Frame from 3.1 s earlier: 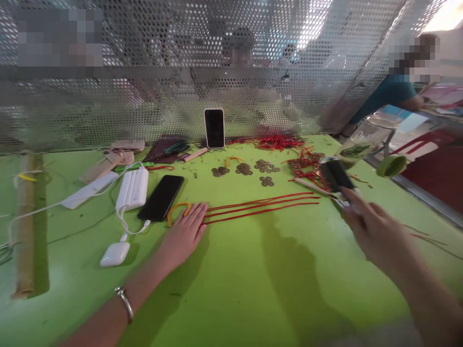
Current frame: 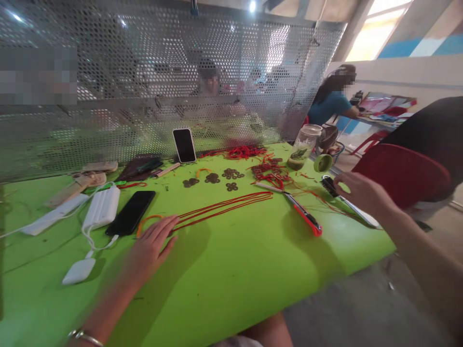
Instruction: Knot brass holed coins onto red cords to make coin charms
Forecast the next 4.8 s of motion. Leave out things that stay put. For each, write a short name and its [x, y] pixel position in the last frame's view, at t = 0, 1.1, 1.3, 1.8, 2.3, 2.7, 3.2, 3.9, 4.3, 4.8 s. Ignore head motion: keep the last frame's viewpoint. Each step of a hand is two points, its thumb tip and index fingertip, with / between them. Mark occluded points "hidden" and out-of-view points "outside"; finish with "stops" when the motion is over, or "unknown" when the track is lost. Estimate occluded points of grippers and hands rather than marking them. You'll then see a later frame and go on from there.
thin red cord: hidden [258, 173] [235, 198] [216, 219] [220, 233] [213, 243] [226, 241] [222, 240] [227, 236] [213, 242]
left hand: [177, 239]/[181, 220] [164, 237]/[168, 252] [139, 249]/[144, 257] [105, 249]/[103, 253] [186, 256]/[184, 247] [186, 268]/[186, 258] [171, 277]/[164, 268] [185, 250]/[188, 243] [220, 245]/[224, 236] [255, 228]/[261, 234]

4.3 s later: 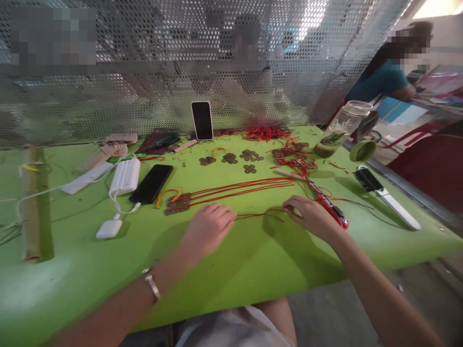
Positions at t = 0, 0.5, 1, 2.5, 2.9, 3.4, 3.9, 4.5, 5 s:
thin red cord: [242, 216] [226, 220] [224, 220] [246, 216] [252, 221] [255, 206] stops
brass holed coin: hidden hidden hidden hidden hidden hidden hidden [258, 159] [269, 168]
left hand: [235, 223]/[240, 216] [271, 211]/[277, 218] [271, 211]/[276, 214] unknown
right hand: [287, 208]/[283, 209] [294, 207]/[284, 206] [285, 210]/[281, 209] [294, 197]/[290, 196] [293, 191]/[292, 188] [279, 169]/[276, 169] [283, 167]/[280, 167] [275, 169]/[272, 171] [273, 173]/[270, 174]

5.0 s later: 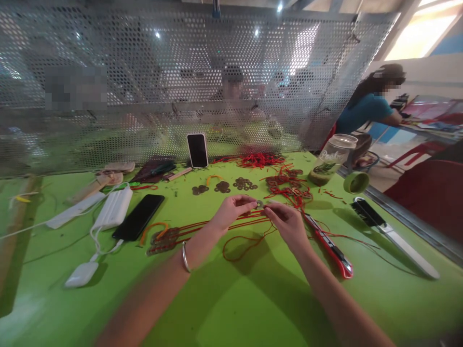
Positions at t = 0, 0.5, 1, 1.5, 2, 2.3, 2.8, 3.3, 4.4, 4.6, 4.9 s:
thin red cord: [247, 244] [248, 245] [249, 247] [249, 247] [254, 245] [254, 244] [251, 245] [251, 234] [172, 268] [184, 252] [152, 301]
brass holed coin: [260, 204] [262, 209] [262, 210] [263, 211] [265, 217] [266, 220] [266, 221] [259, 234] [242, 266] [237, 264] outside
left hand: [259, 205]/[257, 204] [262, 208]/[259, 206] [260, 209]/[261, 206] [262, 210]/[262, 209] [268, 211]/[267, 209] [268, 212]/[269, 210] [267, 215]/[270, 215] [248, 190]/[248, 192] [18, 227]/outside [48, 183]/[6, 227] [140, 164]/[112, 209]
right hand: [265, 210]/[263, 209] [265, 210]/[262, 209] [265, 210]/[262, 209] [267, 210]/[264, 209] [271, 213]/[266, 210] [271, 213]/[266, 212] [270, 216]/[265, 216] [262, 221]/[259, 233] [241, 266]/[244, 266] [237, 266]/[238, 264] [196, 287]/[194, 237]

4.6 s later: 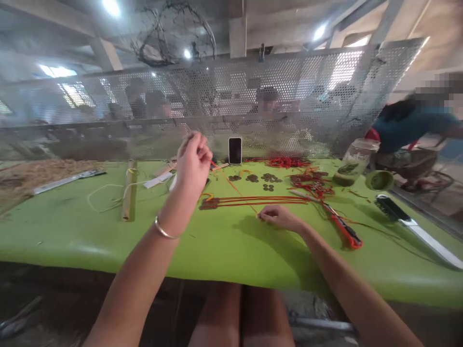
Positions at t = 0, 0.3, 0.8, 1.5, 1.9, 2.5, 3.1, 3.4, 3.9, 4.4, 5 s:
thin red cord: [233, 186] [226, 186] [235, 209] [256, 192] [256, 191] [268, 205] [271, 208] [271, 207] [275, 204] stops
brass holed coin: [260, 218] [217, 223] [229, 237] [246, 213] hidden hidden [246, 216] [246, 217] stops
left hand: [202, 133]/[198, 140] [236, 125]/[232, 133] [225, 148]/[224, 146] [262, 206]/[262, 211] [249, 200]/[252, 212] [243, 211]/[242, 222] [247, 221]/[246, 230] [246, 217]/[247, 226] [244, 216]/[248, 206] [245, 218]/[245, 211] [246, 218]/[245, 210]
right hand: [260, 217]/[260, 221] [236, 212]/[234, 190] [241, 158]/[251, 180] [276, 135]/[278, 162] [281, 145]/[287, 168] [299, 175]/[302, 179] [249, 222]/[243, 217] [248, 217]/[248, 218] [250, 214]/[251, 214] [250, 214]/[251, 215] [249, 218]/[250, 220]

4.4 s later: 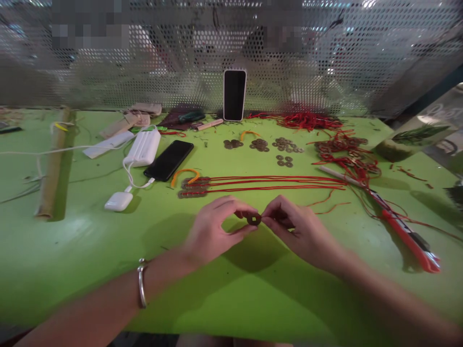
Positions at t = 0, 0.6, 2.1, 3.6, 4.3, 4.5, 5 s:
thin red cord: [317, 204] [315, 206] [257, 214] [268, 234] [266, 239] stops
left hand: [256, 228]/[255, 215] [258, 231]/[258, 217] [250, 215]/[245, 216] [254, 221]/[248, 221] [255, 229]/[250, 227] [256, 230]/[250, 227] [251, 228]/[249, 227]
right hand: [263, 219]/[266, 221] [261, 226]/[264, 229] [265, 216]/[263, 216] [283, 162]/[281, 162] [280, 163]/[280, 163] [281, 164]/[283, 162] [275, 166]/[277, 167]

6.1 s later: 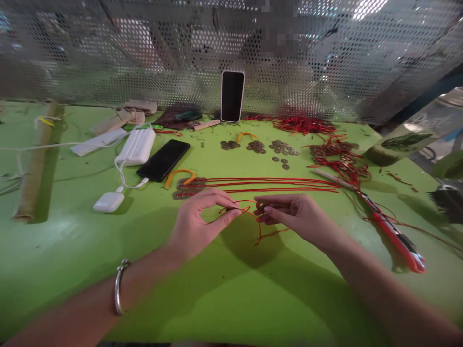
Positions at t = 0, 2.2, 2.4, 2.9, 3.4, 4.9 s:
thin red cord: [259, 227] [259, 234] [260, 226] [255, 241] [262, 219] [258, 236]
brass holed coin: [260, 208] hidden [282, 229] [262, 222] [246, 216] [251, 214]
left hand: [239, 213]/[237, 214] [231, 197]/[228, 197] [236, 207]/[232, 208] [252, 230]/[250, 229] [244, 217]/[240, 217] [247, 218]/[242, 218]

